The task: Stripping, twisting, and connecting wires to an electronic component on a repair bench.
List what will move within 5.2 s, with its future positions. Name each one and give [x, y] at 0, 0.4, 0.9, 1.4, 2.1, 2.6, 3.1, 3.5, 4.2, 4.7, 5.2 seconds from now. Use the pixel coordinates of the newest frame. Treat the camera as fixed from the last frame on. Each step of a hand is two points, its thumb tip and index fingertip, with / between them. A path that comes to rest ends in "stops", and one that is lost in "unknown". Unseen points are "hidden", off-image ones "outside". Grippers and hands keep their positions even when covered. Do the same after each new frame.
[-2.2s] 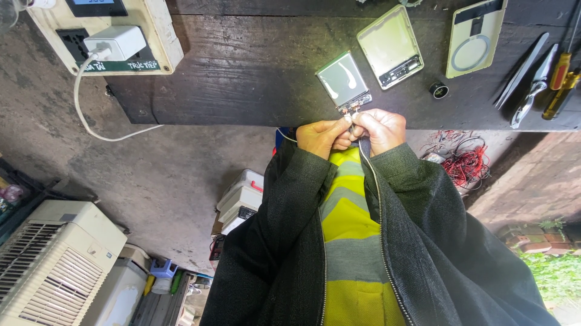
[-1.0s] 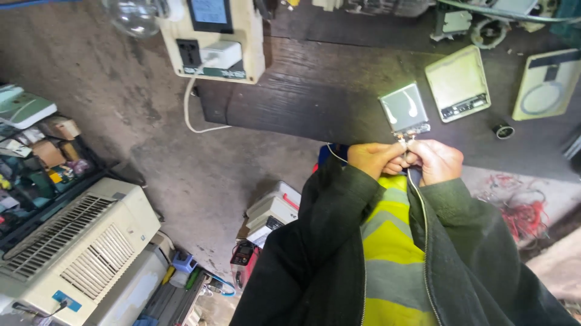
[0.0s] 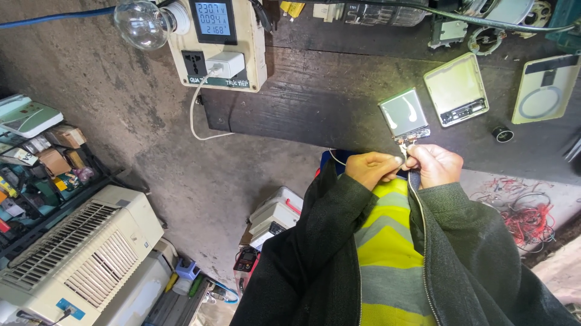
white USB charging cable: [337, 160] [350, 168] [348, 168] [348, 167] [350, 165] [347, 165] stops
left hand: [401, 162]/[396, 160] [361, 190]/[358, 182] [331, 205]/[329, 198] [332, 201]/[330, 193] [335, 198]/[333, 191] [332, 197]/[332, 191] stops

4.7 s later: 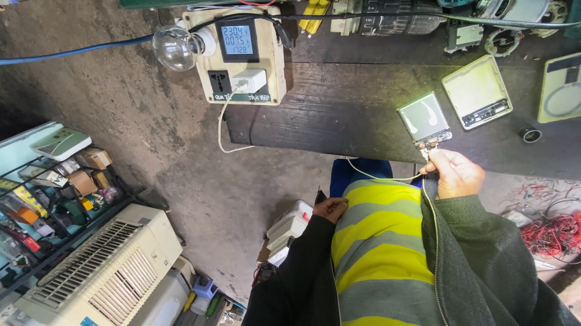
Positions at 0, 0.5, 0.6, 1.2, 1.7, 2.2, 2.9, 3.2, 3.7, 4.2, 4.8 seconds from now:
right hand: [432, 149]/[428, 153] [433, 149]/[428, 153] [433, 149]/[428, 153] [432, 149]/[428, 154] [433, 150]/[428, 154] [433, 150]/[428, 153] [433, 149]/[432, 153] [433, 150]/[432, 155] [432, 149]/[432, 152] [432, 152]/[427, 156] [434, 172]/[428, 176]

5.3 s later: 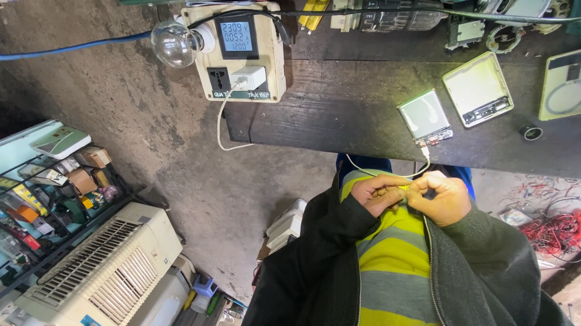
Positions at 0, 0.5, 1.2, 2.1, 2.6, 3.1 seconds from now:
left hand: [403, 192]/[406, 179] [405, 191]/[408, 184] [402, 187]/[404, 188] [404, 194]/[404, 197] [406, 194]/[406, 190] [407, 191]/[409, 190]

